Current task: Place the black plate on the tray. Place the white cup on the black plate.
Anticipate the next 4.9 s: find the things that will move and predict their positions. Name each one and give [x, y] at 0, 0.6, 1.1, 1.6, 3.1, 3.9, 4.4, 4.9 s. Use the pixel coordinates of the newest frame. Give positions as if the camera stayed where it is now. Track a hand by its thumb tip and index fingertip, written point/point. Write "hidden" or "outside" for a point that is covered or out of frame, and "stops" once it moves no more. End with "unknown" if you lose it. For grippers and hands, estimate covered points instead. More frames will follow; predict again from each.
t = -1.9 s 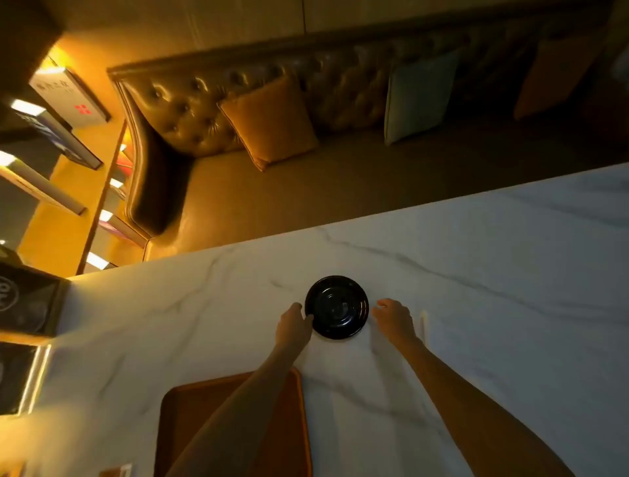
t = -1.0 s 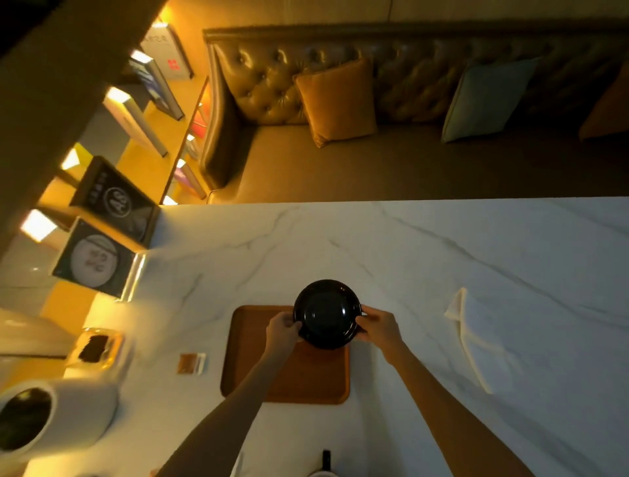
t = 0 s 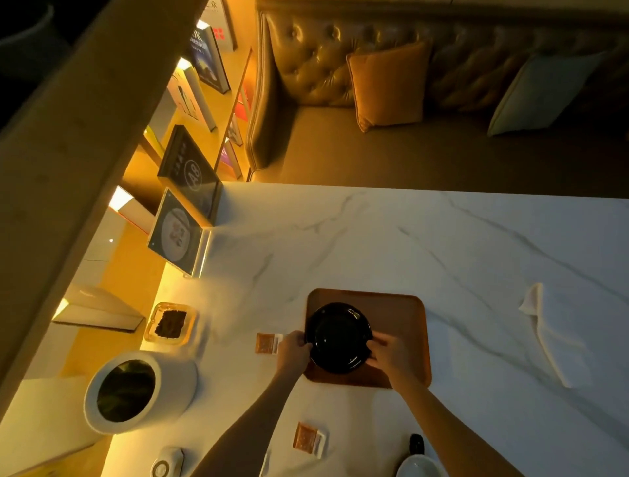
white cup with black handle: [421, 471] [421, 471] [421, 471] [421, 471] [421, 471] outside outside [356, 420]
left hand: [308, 343]/[309, 340] [307, 327]/[306, 335] [309, 334]/[306, 338] [309, 333]/[307, 337] outside/[387, 470] outside/[404, 476] outside [337, 438]/[334, 412]
right hand: [367, 347]/[365, 338] [370, 333]/[370, 330] [372, 331]/[374, 332] [372, 332]/[374, 334] outside outside/[432, 474] outside/[412, 472] [373, 436]/[373, 406]

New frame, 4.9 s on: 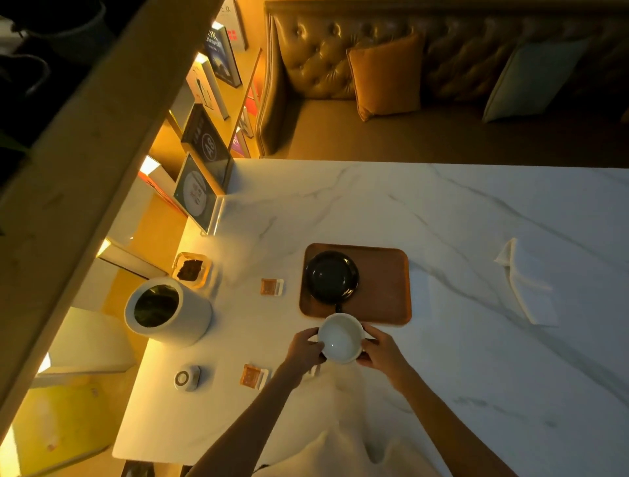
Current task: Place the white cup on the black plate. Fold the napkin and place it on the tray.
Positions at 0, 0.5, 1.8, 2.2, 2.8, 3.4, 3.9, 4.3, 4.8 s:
white cup with black handle: [341, 337] [333, 280] [332, 275] stops
left hand: [324, 346]/[322, 330] [316, 282]/[320, 272] [333, 294]/[318, 258] [331, 292]/[320, 258] [332, 290]/[320, 260] [335, 300]/[318, 258] [422, 304]/[415, 268] [505, 289]/[497, 275] [530, 293]/[540, 296]
right hand: [354, 344]/[355, 325] [345, 284]/[348, 271] [329, 293]/[343, 253] [330, 292]/[342, 253] [330, 292]/[342, 254] [363, 298]/[376, 261] [478, 334]/[497, 312] [560, 320]/[561, 314] [559, 319]/[559, 319]

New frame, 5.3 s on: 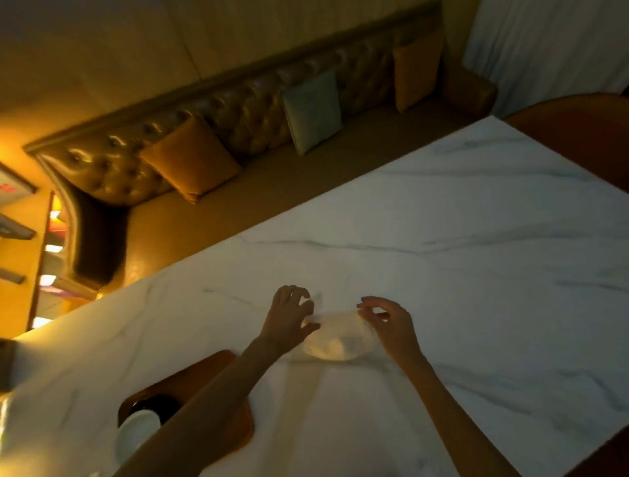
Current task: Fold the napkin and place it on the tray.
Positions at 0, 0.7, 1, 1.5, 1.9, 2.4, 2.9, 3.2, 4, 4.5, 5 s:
white napkin: [338, 334] [182, 400] [126, 451] [135, 460] [165, 465] [180, 460] [220, 424] [226, 401] [205, 351] [197, 359] [210, 366]
left hand: [313, 334]/[305, 320] [40, 395]/[61, 390] outside outside [33, 436]/[69, 400] [63, 456]/[66, 411] [148, 457]/[158, 421] [169, 456]/[180, 417] [96, 442]/[119, 399] outside/[9, 417] [49, 417]/[79, 403]
right hand: [363, 310]/[359, 306] [249, 364]/[229, 370] [166, 420]/[109, 428] outside/[47, 430] [32, 448]/[36, 429] [63, 414]/[68, 379] [55, 421]/[75, 376] [30, 408]/[45, 366] [196, 309]/[199, 274] [281, 296]/[285, 284] [265, 324]/[271, 316]

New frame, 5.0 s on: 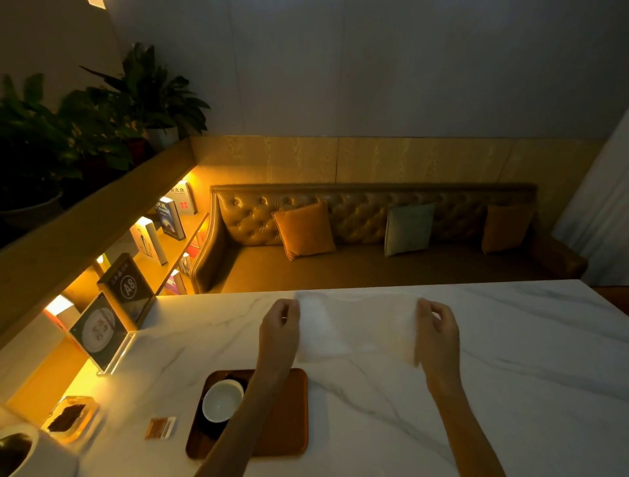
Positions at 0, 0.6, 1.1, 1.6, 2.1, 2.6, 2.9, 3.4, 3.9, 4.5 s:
white napkin: [357, 329] [352, 330] [353, 361] [346, 343] [342, 358] [350, 370] [352, 368] [351, 368] [358, 367] [353, 346]
left hand: [295, 301]/[304, 305] [319, 306]/[323, 307] [297, 333]/[304, 344] [347, 329]/[349, 334] [325, 334]/[318, 316] [326, 337]/[336, 346] [329, 351]/[334, 344] [331, 363]/[331, 338] [316, 357]/[336, 344] [325, 359]/[336, 333]
right hand: [421, 300]/[420, 301] [387, 306]/[388, 306] [403, 330]/[401, 335] [357, 322]/[356, 323] [355, 331]/[360, 325] [377, 340]/[374, 337] [378, 349]/[370, 348] [383, 373]/[374, 344] [393, 352]/[378, 336] [392, 363]/[379, 337]

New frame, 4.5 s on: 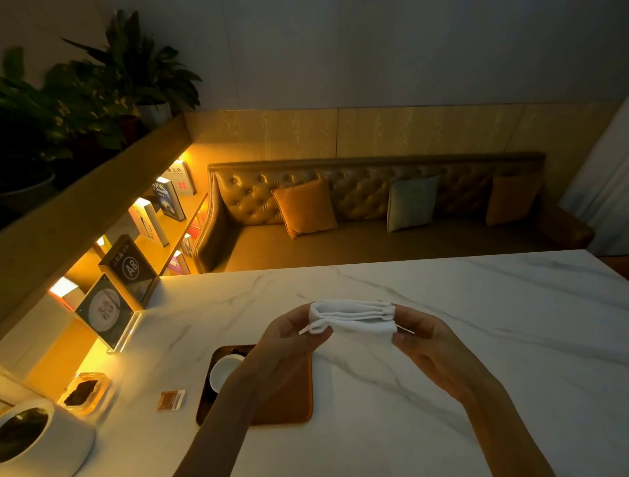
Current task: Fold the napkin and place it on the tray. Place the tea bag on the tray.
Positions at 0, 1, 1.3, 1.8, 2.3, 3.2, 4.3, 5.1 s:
white napkin: [353, 318] [327, 335] [294, 356] [216, 400] [274, 415] [280, 400] stops
left hand: [325, 330]/[335, 306] [300, 314]/[311, 316] [258, 341]/[271, 340] [181, 383]/[190, 377] [253, 401]/[251, 397] [254, 410]/[252, 390] [257, 435]/[257, 404] outside
right hand: [392, 333]/[379, 308] [356, 323]/[349, 310] [320, 334]/[313, 336] [245, 383]/[238, 377] [301, 396]/[291, 404] [306, 397]/[311, 383] [274, 407]/[284, 405] outside

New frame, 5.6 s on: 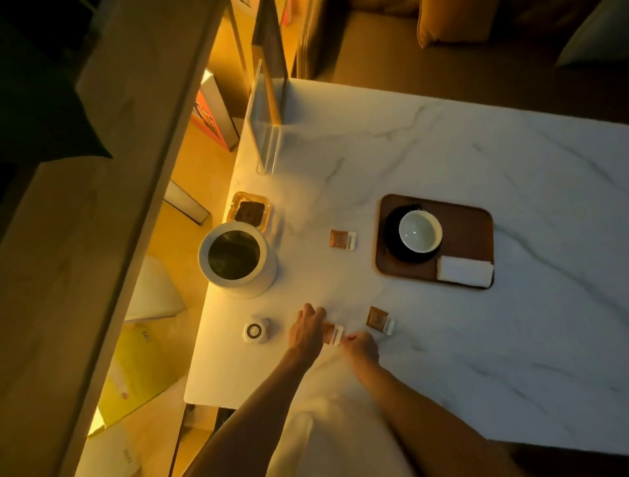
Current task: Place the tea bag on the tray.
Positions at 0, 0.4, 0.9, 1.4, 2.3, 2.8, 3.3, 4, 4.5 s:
brown and white tea bag: [332, 334] [329, 327] [332, 318] [329, 315] [325, 272] [310, 276] [306, 278] [320, 262] [366, 282]
brown and white tea bag: [380, 321] [380, 321] [376, 318] [364, 318] [328, 271] [311, 277] [307, 279] [320, 261] [364, 276]
brown and white tea bag: [342, 239] [342, 239] [342, 239] [342, 239] [342, 239] [342, 241] [336, 245] [340, 257] [369, 276]
left hand: [326, 328]/[325, 316] [323, 320]/[318, 317] [337, 321]/[343, 319] [338, 321]/[340, 318] [335, 275]/[339, 272] [315, 281]/[318, 273] [311, 280]/[312, 279] [303, 239]/[328, 256] [385, 301]/[389, 285]
right hand: [345, 335]/[345, 341] [336, 317]/[341, 318] [375, 300]/[372, 298] [374, 312]/[371, 311] [323, 261]/[325, 258] [352, 234]/[355, 235] [349, 242]/[352, 242] [339, 248]/[334, 247] [366, 268]/[359, 261]

